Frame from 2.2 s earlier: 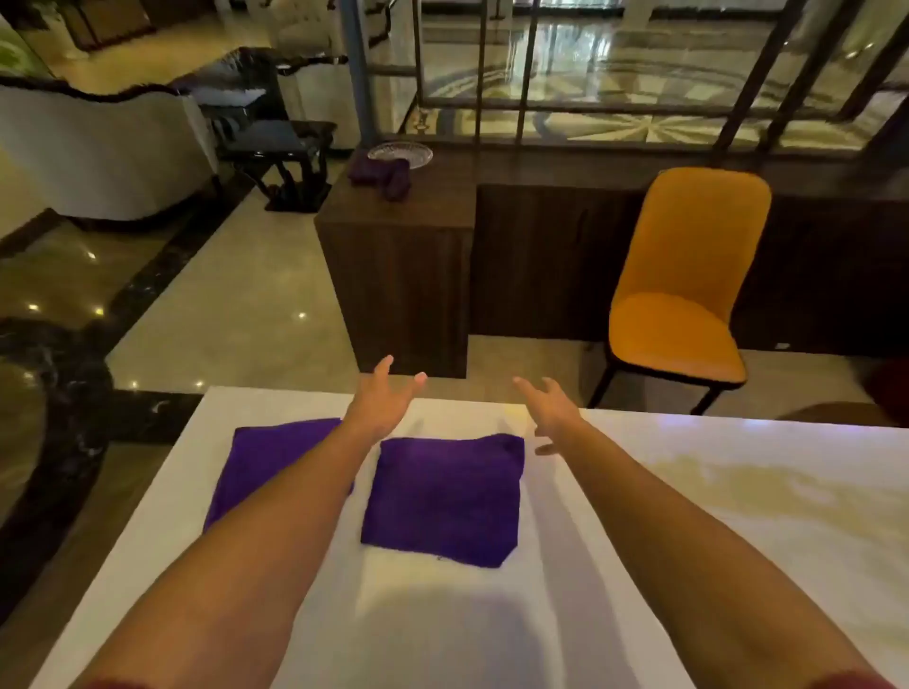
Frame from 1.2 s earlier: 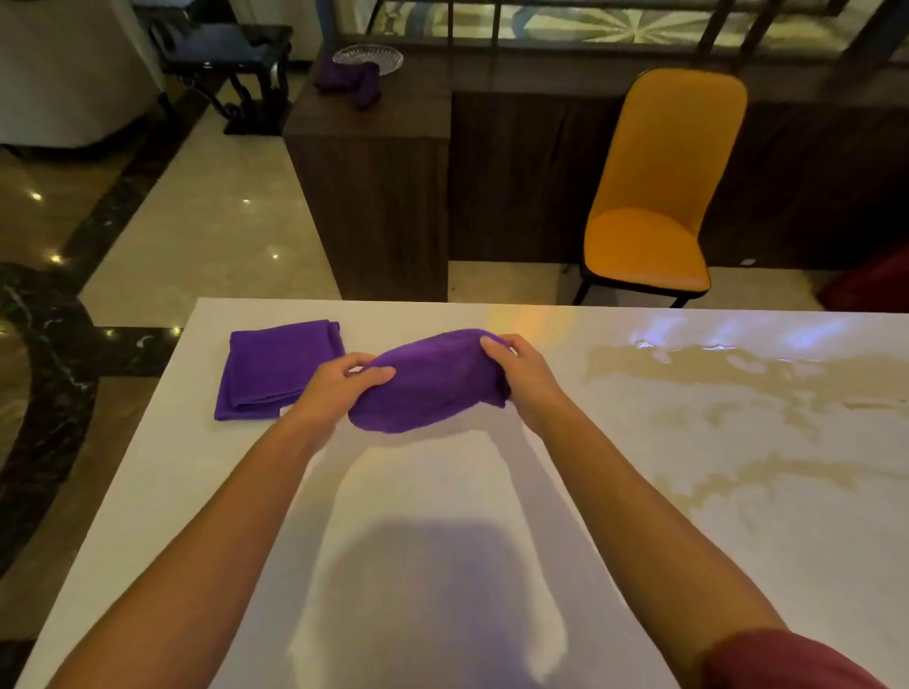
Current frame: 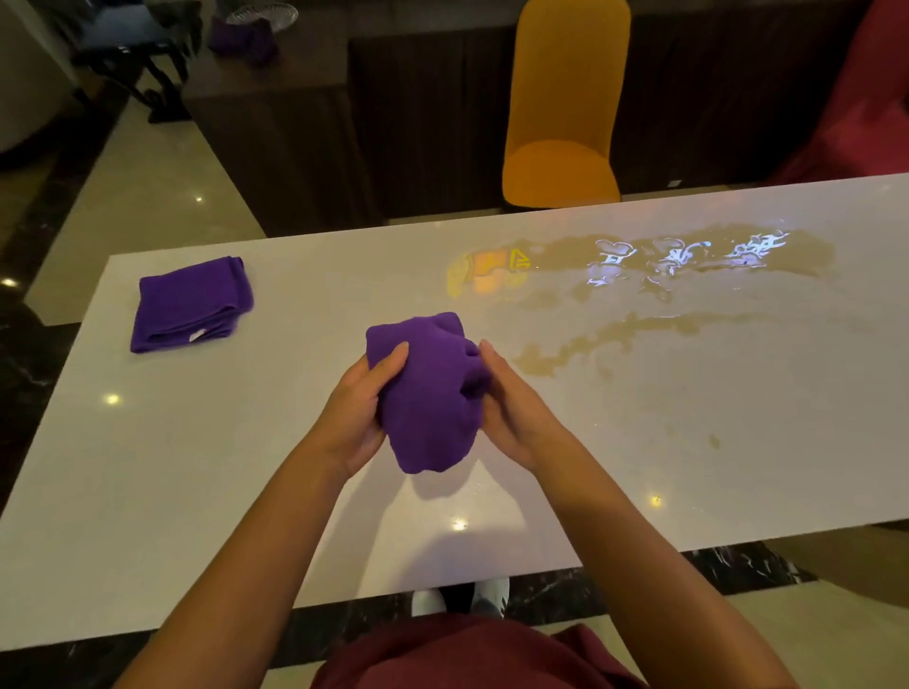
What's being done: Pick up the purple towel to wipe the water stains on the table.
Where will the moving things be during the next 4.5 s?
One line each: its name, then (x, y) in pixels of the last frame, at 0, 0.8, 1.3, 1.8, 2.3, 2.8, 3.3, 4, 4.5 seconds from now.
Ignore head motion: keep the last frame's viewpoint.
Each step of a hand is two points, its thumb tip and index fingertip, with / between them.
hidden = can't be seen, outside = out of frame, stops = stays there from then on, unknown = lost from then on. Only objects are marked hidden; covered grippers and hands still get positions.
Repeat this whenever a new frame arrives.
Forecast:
purple towel: (429, 391) (419, 421) (469, 339) (574, 318) (517, 293) (456, 269) (448, 264) (673, 244) (673, 243)
left hand: (407, 350)/(419, 339) (376, 375)/(352, 391) (397, 292)/(413, 290) (516, 255)/(520, 269) (482, 247)/(459, 254) (403, 249)/(382, 244) (395, 284)/(366, 282) (572, 240)/(551, 227) (597, 248)/(566, 231)
right hand: (473, 346)/(447, 352) (485, 362)/(496, 314) (506, 344)/(527, 295) (542, 304)/(530, 302) (505, 279)/(507, 283) (431, 269)/(428, 248) (419, 282)/(413, 263) (640, 251)/(644, 232) (637, 252)/(625, 237)

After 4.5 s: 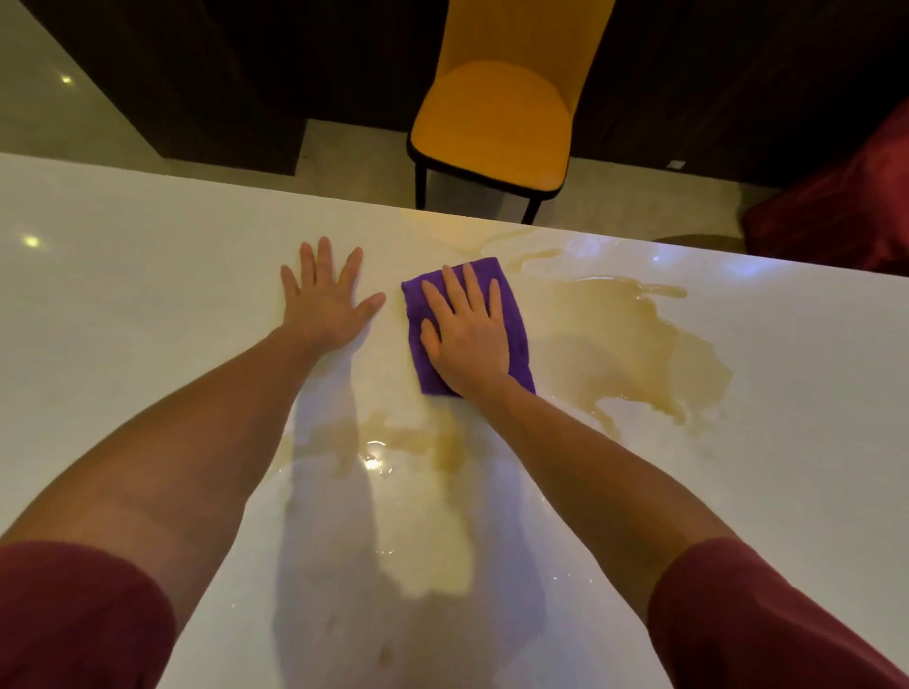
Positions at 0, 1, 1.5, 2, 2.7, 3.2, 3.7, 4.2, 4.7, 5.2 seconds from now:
purple towel: (466, 328) (545, 307) (625, 305) (671, 329) (751, 414) (633, 407) (517, 361) (372, 320) (176, 283) (118, 378)
left hand: (380, 291)/(352, 247) (392, 288)/(374, 249) (482, 299)/(457, 263) (559, 314)/(526, 271) (524, 321)/(502, 287) (309, 397)/(278, 368) (93, 459)/(49, 439) outside outside outside
right hand: (429, 317)/(433, 283) (511, 285)/(536, 248) (606, 270)/(649, 251) (663, 341)/(640, 298) (729, 415)/(752, 392) (603, 399)/(640, 385) (482, 353)/(528, 338) (331, 317)/(374, 294) (126, 289)/(171, 257) (100, 410)/(104, 367)

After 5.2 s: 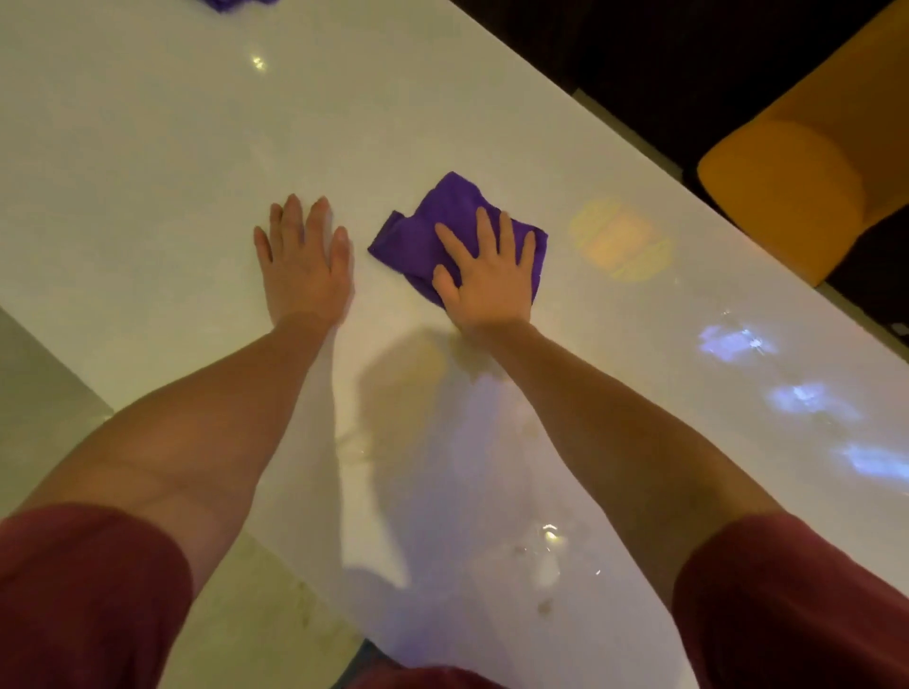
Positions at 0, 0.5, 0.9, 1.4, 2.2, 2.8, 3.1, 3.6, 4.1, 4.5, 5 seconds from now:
purple towel: (460, 244) (495, 323) (524, 356) (656, 407) outside outside outside outside (774, 566) (704, 464) (610, 338)
left hand: (335, 234)/(315, 204) (370, 292)/(346, 261) (376, 299)/(367, 271) (512, 354)/(501, 321) (670, 393)/(642, 364) (668, 453)/(621, 426) (649, 446)/(618, 409) (573, 404)/(550, 369) (405, 339)/(382, 314) (326, 307)/(305, 274) (271, 292)/(251, 260)
right hand: (440, 264)/(449, 229) (462, 302)/(491, 270) (476, 374)/(482, 321) (612, 424)/(608, 368) (902, 519)/outside outside outside (873, 687)/(890, 639) (737, 537)/(772, 511) (673, 435)/(705, 414) (581, 316)/(608, 296)

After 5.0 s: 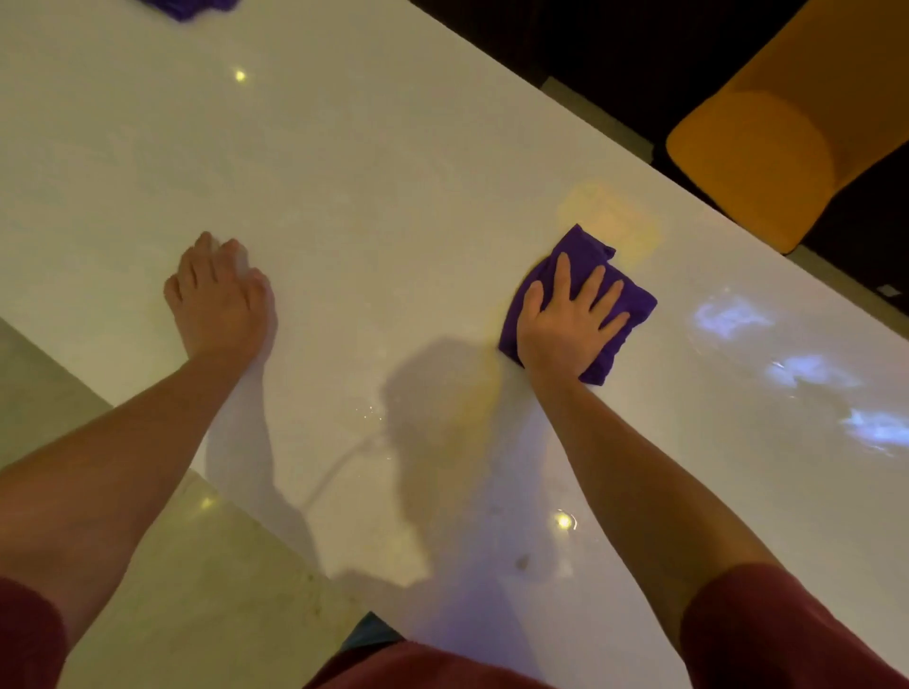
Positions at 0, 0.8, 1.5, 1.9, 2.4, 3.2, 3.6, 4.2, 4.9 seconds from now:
purple towel: (575, 305) (372, 171) (372, 287) (355, 155) (329, 389) (377, 322) (430, 432) (559, 550) (738, 685)
left hand: (247, 281)/(227, 252) (167, 275)/(134, 251) (160, 268)/(134, 253) (160, 270)/(132, 251) (152, 270)/(134, 253) (356, 320)/(340, 276) (411, 450)/(372, 407) (550, 586)/(516, 531) outside
right hand: (545, 286)/(571, 266) (330, 169)/(341, 138) (355, 313)/(339, 269) (316, 167)/(317, 130) (324, 428)/(289, 399) (389, 312)/(394, 275) (439, 420)/(416, 380) (580, 526)/(570, 455) (776, 636)/(771, 529)

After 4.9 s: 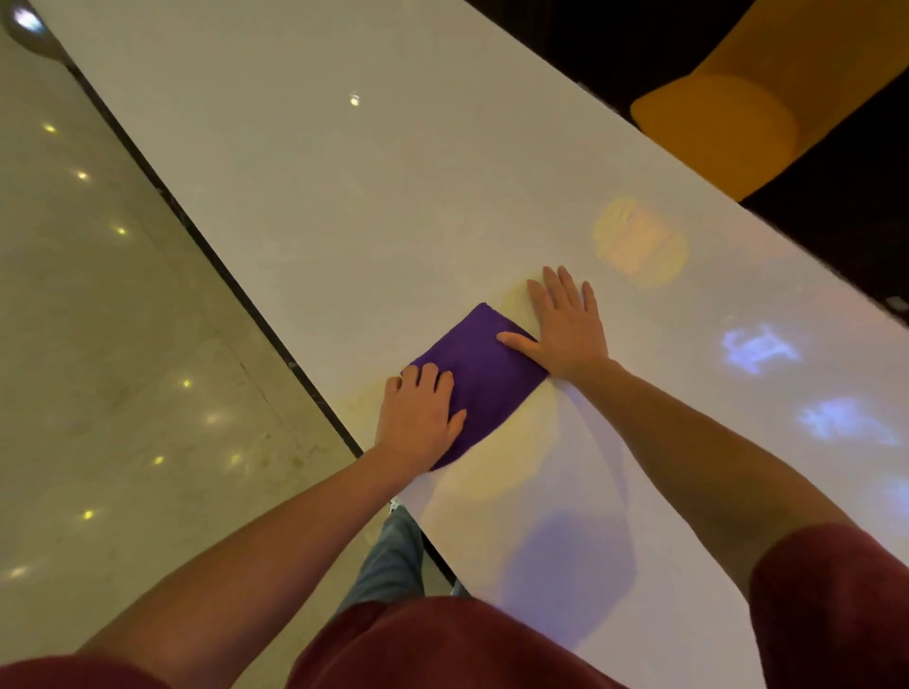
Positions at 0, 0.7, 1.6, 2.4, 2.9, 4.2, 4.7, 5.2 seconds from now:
purple towel: (472, 378) (610, 405) (582, 264) (449, 262) (636, 265) (353, 20) (273, 70) (404, 183)
left hand: (459, 414)/(439, 383) (629, 499)/(627, 464) (341, 229)/(321, 201) (332, 213)/(317, 195) (372, 197)/(355, 177) (203, 76)/(201, 60) (194, 60)/(184, 57) (242, 115)/(244, 111)
right hand: (500, 331)/(535, 282) (634, 396)/(637, 397) (544, 247)/(586, 234) (412, 276)/(433, 242) (602, 248)/(639, 239) (322, 16)/(348, 6) (240, 76)/(263, 62) (370, 178)/(406, 167)

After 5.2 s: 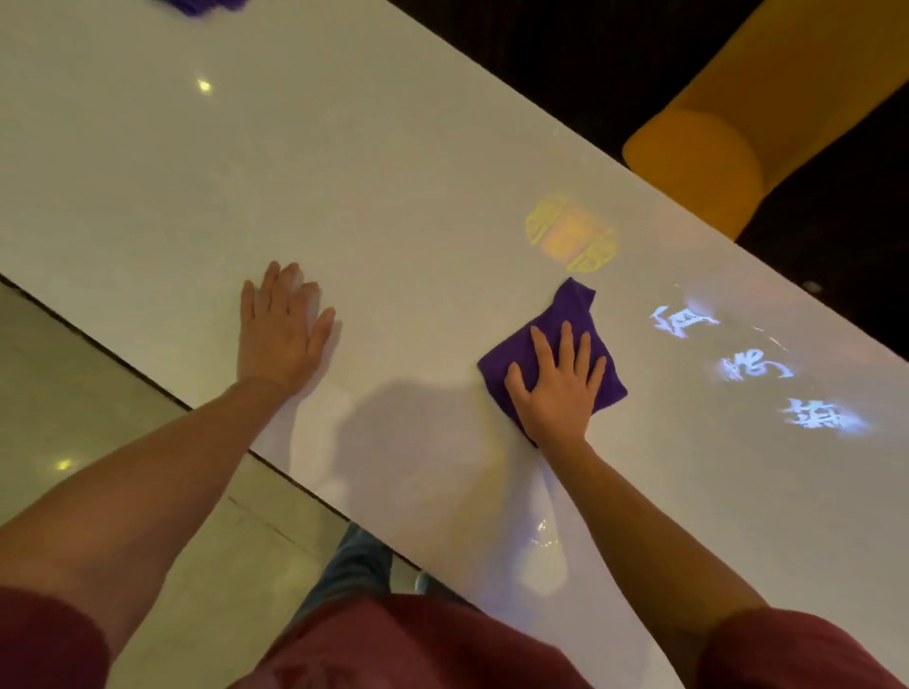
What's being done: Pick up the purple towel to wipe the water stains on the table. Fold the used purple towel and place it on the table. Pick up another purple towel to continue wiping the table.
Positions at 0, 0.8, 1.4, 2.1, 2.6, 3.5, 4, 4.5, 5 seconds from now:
purple towel: (554, 364) (573, 510) (402, 464) (62, 284) (104, 60) outside outside outside outside
purple towel with white tag: (203, 6) (203, 6) (203, 6) (203, 6) (203, 6) (203, 6) (203, 6) (192, 40) (244, 104)
left hand: (324, 312)/(304, 292) (388, 457)/(383, 441) (319, 476)/(330, 481) (66, 222)/(100, 213) outside outside outside outside (172, 9)/outside
right hand: (513, 365)/(537, 334) (513, 527)/(543, 465) (352, 480)/(356, 434) (237, 211)/(214, 236) (187, 73)/(194, 82) outside/(371, 5) (339, 8)/outside (232, 29)/(262, 29) (217, 53)/(247, 83)

